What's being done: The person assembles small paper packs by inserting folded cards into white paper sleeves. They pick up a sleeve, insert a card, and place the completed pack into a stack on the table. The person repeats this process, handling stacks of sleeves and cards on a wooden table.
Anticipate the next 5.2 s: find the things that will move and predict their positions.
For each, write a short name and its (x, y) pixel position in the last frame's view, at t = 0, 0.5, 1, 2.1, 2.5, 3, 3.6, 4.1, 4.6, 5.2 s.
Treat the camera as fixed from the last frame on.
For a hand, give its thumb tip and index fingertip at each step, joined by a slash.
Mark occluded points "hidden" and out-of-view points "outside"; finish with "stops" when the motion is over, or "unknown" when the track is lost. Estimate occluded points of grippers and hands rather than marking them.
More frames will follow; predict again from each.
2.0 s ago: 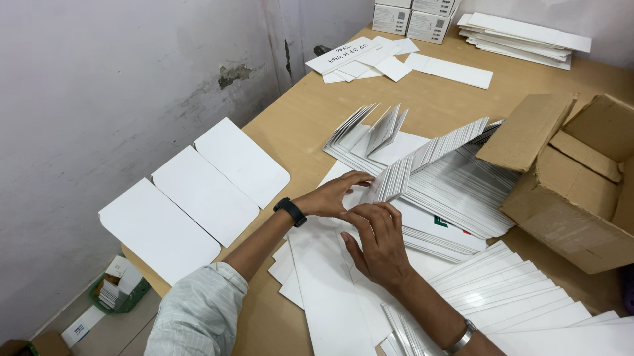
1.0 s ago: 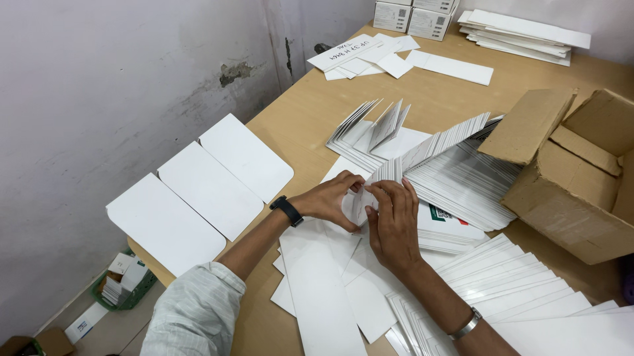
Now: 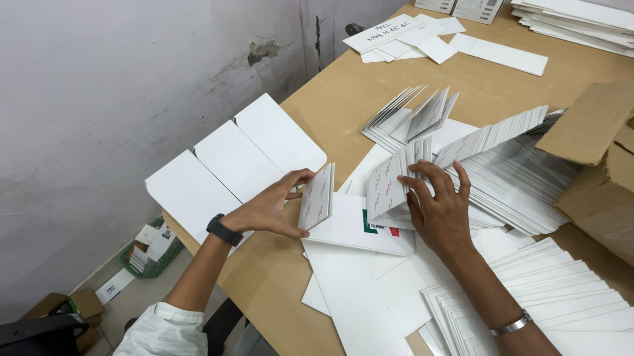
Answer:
folded white card: (342, 220) (276, 198) (261, 200) (163, 184) (163, 191) (169, 197) (199, 204) stops
folded white card: hidden hidden hidden hidden hidden hidden hidden (384, 188) (382, 191) (320, 193)
left hand: (305, 238)/(312, 173) (244, 183)/(241, 151) (233, 201)/(229, 175) (172, 221)/(185, 208) (172, 218)/(186, 207) (174, 220)/(181, 211) (355, 228)/(334, 175) (386, 222)/(384, 157) (382, 222)/(380, 159) (299, 201)/(301, 137)
right hand: (410, 194)/(403, 182) (389, 199)/(387, 181) (323, 206)/(326, 178) (177, 231)/(210, 155) (183, 233)/(207, 176) (191, 243)/(217, 190) (387, 197)/(396, 174) (410, 199)/(417, 174) (409, 199)/(405, 185) (405, 200)/(408, 186)

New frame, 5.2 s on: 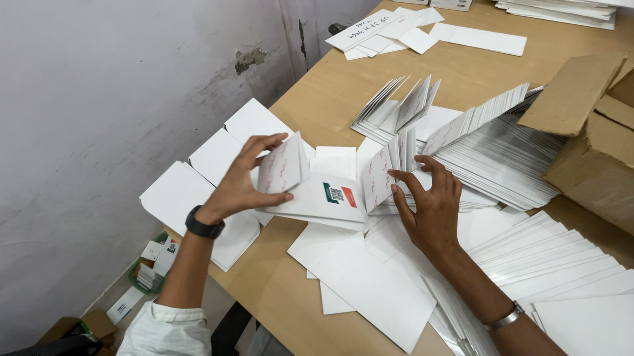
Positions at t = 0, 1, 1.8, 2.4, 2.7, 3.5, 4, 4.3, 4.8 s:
folded white card: (309, 190) (300, 194) (227, 150) (225, 165) (224, 163) (227, 168) stops
folded white card: hidden hidden hidden hidden hidden hidden (374, 173) (373, 173) (363, 183)
left hand: (289, 200)/(285, 138) (256, 178)/(277, 183) (204, 181)/(177, 160) (203, 187)/(178, 155) (213, 173)/(188, 157) (302, 182)/(268, 150) (382, 206)/(374, 142) (380, 203)/(374, 142) (367, 215)/(355, 150)
right hand: (394, 189)/(395, 175) (350, 188)/(333, 178) (243, 202)/(273, 144) (242, 213)/(268, 164) (242, 214)/(266, 170) (387, 185)/(402, 170) (395, 185)/(404, 166) (391, 187)/(396, 168) (386, 191)/(399, 164)

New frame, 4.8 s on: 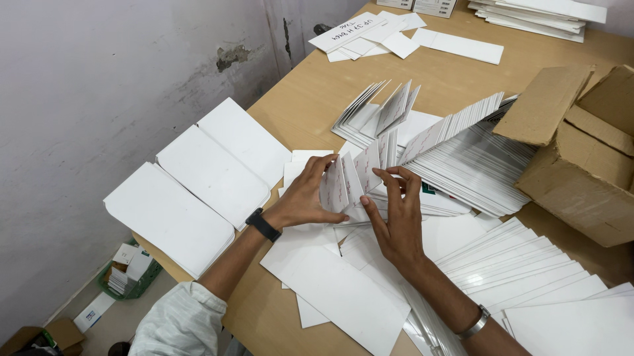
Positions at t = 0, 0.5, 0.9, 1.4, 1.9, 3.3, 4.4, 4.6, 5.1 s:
folded white card: (342, 188) (298, 194) (276, 202) (315, 186) (330, 183) (343, 142) (235, 129) (235, 136) (239, 134)
left hand: (345, 221)/(334, 155) (290, 197)/(273, 138) (263, 196)/(252, 142) (249, 154)/(277, 155) (269, 166)/(308, 160) (326, 190)/(329, 201) (347, 200)/(348, 200) (350, 204)/(349, 198) (348, 209)/(344, 211)
right hand: (363, 197)/(376, 171) (336, 231)/(355, 185) (321, 266)/(328, 208) (355, 214)/(354, 204) (327, 241)/(375, 172) (317, 204)/(368, 146) (245, 174)/(276, 134) (244, 177)/(275, 137) (253, 173)/(280, 130)

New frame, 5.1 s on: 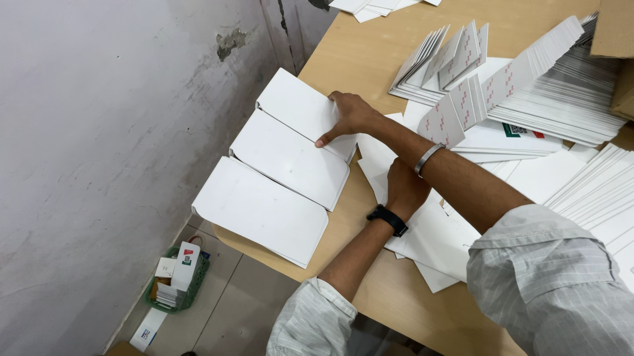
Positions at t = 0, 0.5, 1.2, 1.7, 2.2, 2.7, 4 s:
folded white card: (290, 158) (290, 158) (290, 158) (290, 158) (281, 158) (282, 147) (293, 153)
folded white card: (300, 109) (314, 102) (313, 92) (330, 104) stops
left hand: (433, 169)/(429, 172) (432, 168)/(426, 177) (437, 169)/(433, 162) (442, 154)/(443, 168) (441, 156)/(442, 169) (441, 156)/(442, 168) (440, 174)/(418, 135)
right hand: (321, 149)/(334, 101) (327, 130)/(338, 92) (330, 140)/(342, 80) (308, 169)/(311, 111) (309, 197)/(318, 141) (309, 188)/(318, 134) (451, 142)/(470, 120)

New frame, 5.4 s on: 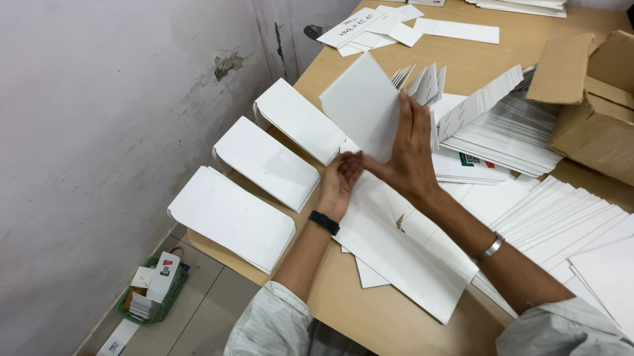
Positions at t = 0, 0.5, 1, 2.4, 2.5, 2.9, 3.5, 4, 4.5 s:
folded white card: (365, 107) (293, 93) (294, 117) (301, 123) stops
folded white card: hidden hidden hidden (410, 174) (401, 170) (403, 139) (350, 151) (275, 126) (263, 157)
bunch of folded printed cards: (451, 160) (451, 160) (451, 160) (433, 179) (433, 181) (428, 187) stops
left hand: (337, 152)/(353, 155) (388, 185)/(391, 188) (393, 189)/(387, 190) (402, 182)/(380, 159) (399, 176)/(379, 151) (383, 167)/(379, 148) (315, 143)/(352, 135) (385, 170)/(389, 164) (400, 177)/(401, 168)
right hand: (367, 159)/(405, 93) (297, 135)/(322, 82) (305, 151)/(323, 116) (420, 198)/(399, 144) (415, 197)/(392, 139) (414, 161)/(394, 90) (345, 191)/(380, 125) (281, 175)/(308, 90) (272, 189)/(278, 126)

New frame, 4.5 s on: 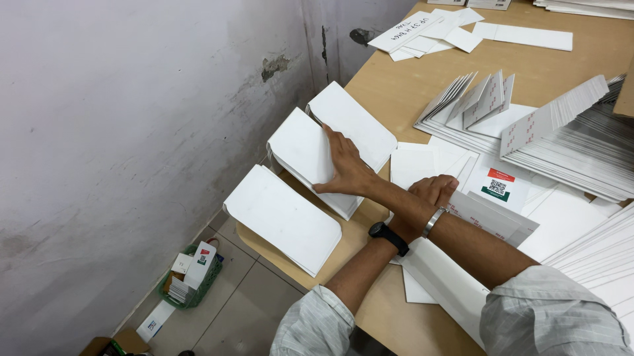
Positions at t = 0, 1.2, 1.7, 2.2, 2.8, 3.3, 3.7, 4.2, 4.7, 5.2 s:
folded white card: (309, 156) (319, 167) stops
folded white card: (487, 206) (472, 222) (511, 202) (459, 155) (436, 115) (258, 192) (261, 207) (267, 206) (282, 220) (282, 220)
bunch of folded printed cards: (495, 210) (495, 210) (495, 210) (495, 210) (495, 210) (495, 210) (495, 210) (495, 210) (495, 210) (521, 228)
left hand: (455, 190)/(454, 179) (452, 186)/(453, 185) (475, 209)/(478, 201) (446, 182)/(447, 177) (416, 165)/(425, 167) (457, 182)/(458, 193) (456, 184)/(455, 192) (461, 183)/(460, 191) (471, 211)/(466, 209) (471, 222)/(471, 228)
right hand: (315, 189)/(327, 126) (461, 195)/(460, 166) (550, 181)/(532, 193) (502, 177)/(511, 123) (407, 164)/(474, 95) (265, 233)/(291, 164) (269, 247)/(295, 182) (273, 250)/(296, 184) (406, 213)/(421, 196) (543, 252)/(532, 212)

